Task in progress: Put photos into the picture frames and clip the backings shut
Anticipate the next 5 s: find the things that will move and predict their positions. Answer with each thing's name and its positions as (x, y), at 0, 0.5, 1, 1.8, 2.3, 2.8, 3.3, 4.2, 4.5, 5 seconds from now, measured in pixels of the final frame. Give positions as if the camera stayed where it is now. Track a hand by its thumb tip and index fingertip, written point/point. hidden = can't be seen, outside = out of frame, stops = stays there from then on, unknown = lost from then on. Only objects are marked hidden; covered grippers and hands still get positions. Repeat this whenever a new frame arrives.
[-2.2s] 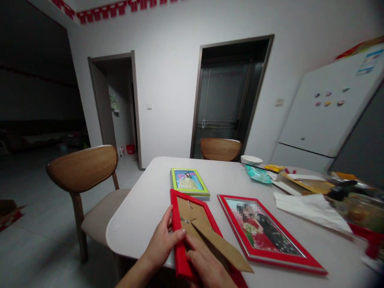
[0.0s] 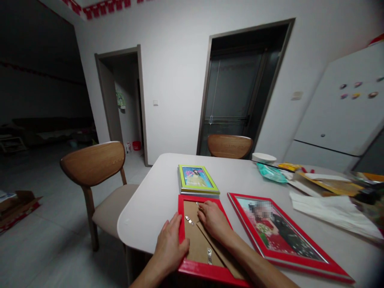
red picture frame for the purple wedding photo: (207, 237) (207, 237) (207, 236) (207, 236) (208, 236) (210, 248) (208, 234) (224, 233) (217, 233) (216, 234)
brown backing board of the red frame: (204, 235) (204, 235) (204, 235) (205, 231) (206, 230) (190, 211) (158, 219) stops
purple wedding photo with cream paper back: (200, 174) (200, 174) (200, 174) (200, 174) (200, 174) (200, 174) (200, 174) (204, 211) (180, 221) (185, 225)
left hand: (185, 238)/(181, 215) (185, 237)/(182, 215) (185, 238)/(183, 216) (185, 237)/(183, 217) (186, 238)/(182, 217) (173, 205)/(173, 209) (146, 216)/(146, 212) (206, 238)/(208, 210) (169, 229)/(164, 210) (171, 238)/(167, 216)
right hand: (198, 210)/(197, 212) (200, 208)/(197, 205) (213, 246)/(201, 235) (211, 250)/(203, 241) (214, 237)/(206, 224) (205, 212)/(202, 207) (228, 227)/(224, 214) (234, 211)/(232, 195) (238, 222)/(233, 207) (233, 227)/(227, 219)

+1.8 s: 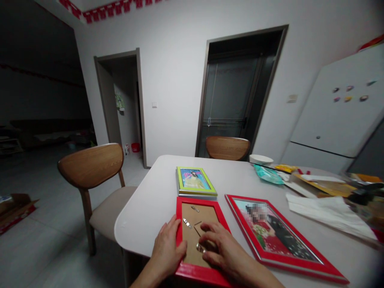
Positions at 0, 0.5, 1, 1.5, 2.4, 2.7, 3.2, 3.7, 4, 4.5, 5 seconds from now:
red picture frame for the purple wedding photo: (205, 238) (205, 238) (207, 250) (206, 237) (221, 235) (215, 235) stops
brown backing board of the red frame: (202, 233) (203, 232) (187, 213) (155, 222) stops
purple wedding photo with cream paper back: hidden hidden hidden (205, 235) (201, 213) (177, 223) (182, 228) (182, 227) (183, 227) (185, 200) (219, 226)
left hand: (182, 240)/(181, 219) (183, 240)/(180, 220) (170, 208)/(171, 211) (144, 218)/(144, 215) (202, 240)/(205, 212) (166, 231)/(162, 212) (168, 240)/(164, 219) (174, 248)/(169, 220) (182, 262)/(181, 228) (177, 218)/(180, 201) (197, 235)/(192, 211)
right hand: (208, 252)/(201, 244) (211, 240)/(203, 227) (202, 214)/(200, 210) (226, 229)/(222, 216) (230, 213)/(229, 197) (235, 224)/(231, 209) (231, 229)/(224, 221) (216, 228)/(210, 217) (200, 228)/(198, 217) (190, 214)/(185, 216) unknown

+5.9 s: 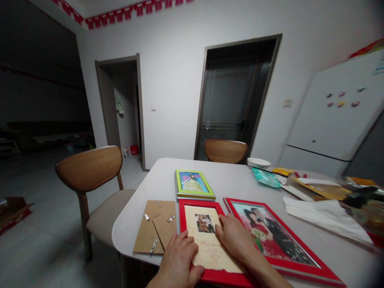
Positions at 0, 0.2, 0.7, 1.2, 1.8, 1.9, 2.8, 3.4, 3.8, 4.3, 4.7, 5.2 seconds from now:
red picture frame for the purple wedding photo: (208, 241) (208, 241) (208, 241) (208, 241) (208, 241) (208, 241) (204, 229) (206, 230) (205, 232) (202, 232) (203, 234) (203, 238)
brown backing board of the red frame: (156, 226) (156, 226) (158, 227) (173, 222) (203, 231) (203, 230) (201, 227) (201, 232) stops
left hand: (203, 271)/(201, 252) (199, 272)/(200, 250) (149, 263)/(154, 236) (176, 263)/(171, 228) (208, 271)/(208, 241) (207, 270)/(207, 240) (199, 272)/(198, 247) (197, 272)/(195, 238) (198, 275)/(196, 240) (200, 278)/(198, 245) (200, 280)/(199, 248) (194, 282)/(196, 246)
right hand: (219, 222)/(219, 222) (216, 222)/(215, 220) (164, 254)/(167, 239) (191, 248)/(181, 235) (229, 253)/(216, 239) (228, 249)/(215, 235) (208, 268)/(199, 253) (210, 224)/(210, 225) (209, 227)/(205, 222) (191, 227)/(184, 227) (196, 209)/(192, 208) (197, 204)/(197, 209)

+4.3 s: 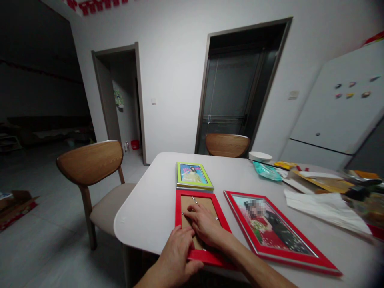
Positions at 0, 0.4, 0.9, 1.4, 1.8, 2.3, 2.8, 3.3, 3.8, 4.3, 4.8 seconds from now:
red picture frame for the purple wedding photo: (202, 225) (203, 227) (203, 231) (206, 229) (239, 206) (275, 213) (269, 218) (280, 217) (274, 223) stops
brown backing board of the red frame: (200, 223) (200, 223) (200, 223) (206, 227) (239, 201) hidden hidden hidden hidden hidden hidden
purple wedding photo with cream paper back: hidden hidden hidden hidden hidden (273, 210) (266, 215) (276, 213) (273, 221) stops
lime green picture frame: (194, 175) (194, 175) (194, 175) (194, 175) (194, 175) (194, 175) (194, 175) (197, 173) (203, 186) (200, 199) (206, 227)
blue photo of woman in yellow dress with cream paper back: (194, 174) (194, 174) (194, 174) (194, 174) (194, 174) (194, 174) (194, 174) (197, 173) (203, 185) hidden hidden
left hand: (199, 268)/(198, 237) (199, 270)/(198, 240) (194, 272)/(196, 239) (207, 272)/(207, 251) (239, 229)/(232, 225) (268, 241)/(262, 216) (243, 229)/(235, 211) (194, 190)/(189, 181) (198, 202)/(201, 200) (197, 214)/(191, 194) (184, 239)/(178, 217)
right hand: (191, 220)/(184, 220) (196, 202)/(192, 202) (197, 198)/(197, 202) (217, 198)/(212, 196) (230, 218)/(217, 209) (298, 213)/(291, 203) (292, 216)/(289, 207) (255, 242)/(250, 229) (221, 211)/(214, 205) (215, 227)/(203, 203) (194, 259)/(181, 237)

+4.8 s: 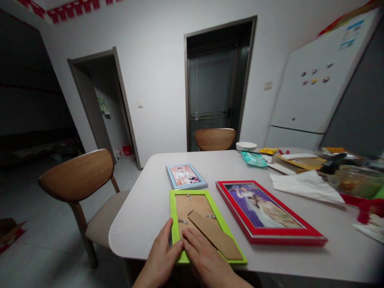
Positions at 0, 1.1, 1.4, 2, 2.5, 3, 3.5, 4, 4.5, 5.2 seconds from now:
lime green picture frame: (201, 224) (199, 225) (199, 225) (198, 225) (199, 225) (199, 226) (200, 228) (201, 232) (196, 234) (196, 234)
brown backing board of the green frame: (200, 222) (195, 223) (195, 223) (195, 223) (195, 223) (195, 223) (194, 224) (197, 223) (192, 227) (193, 230)
left hand: (180, 241)/(173, 219) (191, 257)/(182, 223) (190, 257)/(181, 223) (186, 252)/(179, 221) (186, 252)/(178, 222) (185, 252)/(180, 221) (185, 252)/(178, 222) (184, 238)/(177, 214) (176, 227)/(174, 215) (177, 226)/(175, 220)
right hand: (193, 259)/(178, 240) (209, 233)/(202, 229) (202, 244)/(198, 249) (185, 225)/(184, 226) (182, 214)/(183, 215) (189, 202)/(187, 200) (201, 226)/(195, 220) (203, 221)/(196, 214) (199, 214)/(193, 207) (214, 222)/(207, 225)

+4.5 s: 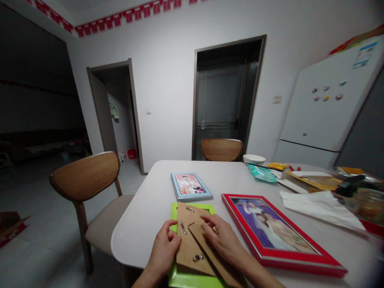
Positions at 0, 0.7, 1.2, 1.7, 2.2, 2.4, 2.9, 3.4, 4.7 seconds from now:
lime green picture frame: (201, 246) (201, 246) (205, 244) (205, 242) (213, 242) (212, 241) (213, 239) (206, 240) (204, 239)
brown backing board of the green frame: (199, 238) (200, 241) (172, 234) (154, 233) (149, 232) stops
blue photo of woman in yellow dress with cream paper back: hidden hidden (205, 241) (205, 241) (212, 241) (211, 240) (192, 221) (180, 236) (178, 235)
left hand: (181, 236)/(179, 224) (182, 235)/(181, 230) (155, 224)/(152, 220) (139, 235)/(138, 226) (169, 260)/(176, 240) (180, 251)/(183, 232) (193, 243)/(191, 217) (166, 253)/(162, 232) (167, 243)/(163, 225)
right hand: (205, 225)/(199, 217) (221, 236)/(213, 238) (215, 226)/(214, 232) (221, 230)/(217, 216) (228, 225)/(223, 205) (225, 220)/(222, 203) (221, 218)/(218, 199) (223, 229)/(217, 215) (200, 243)/(192, 224)

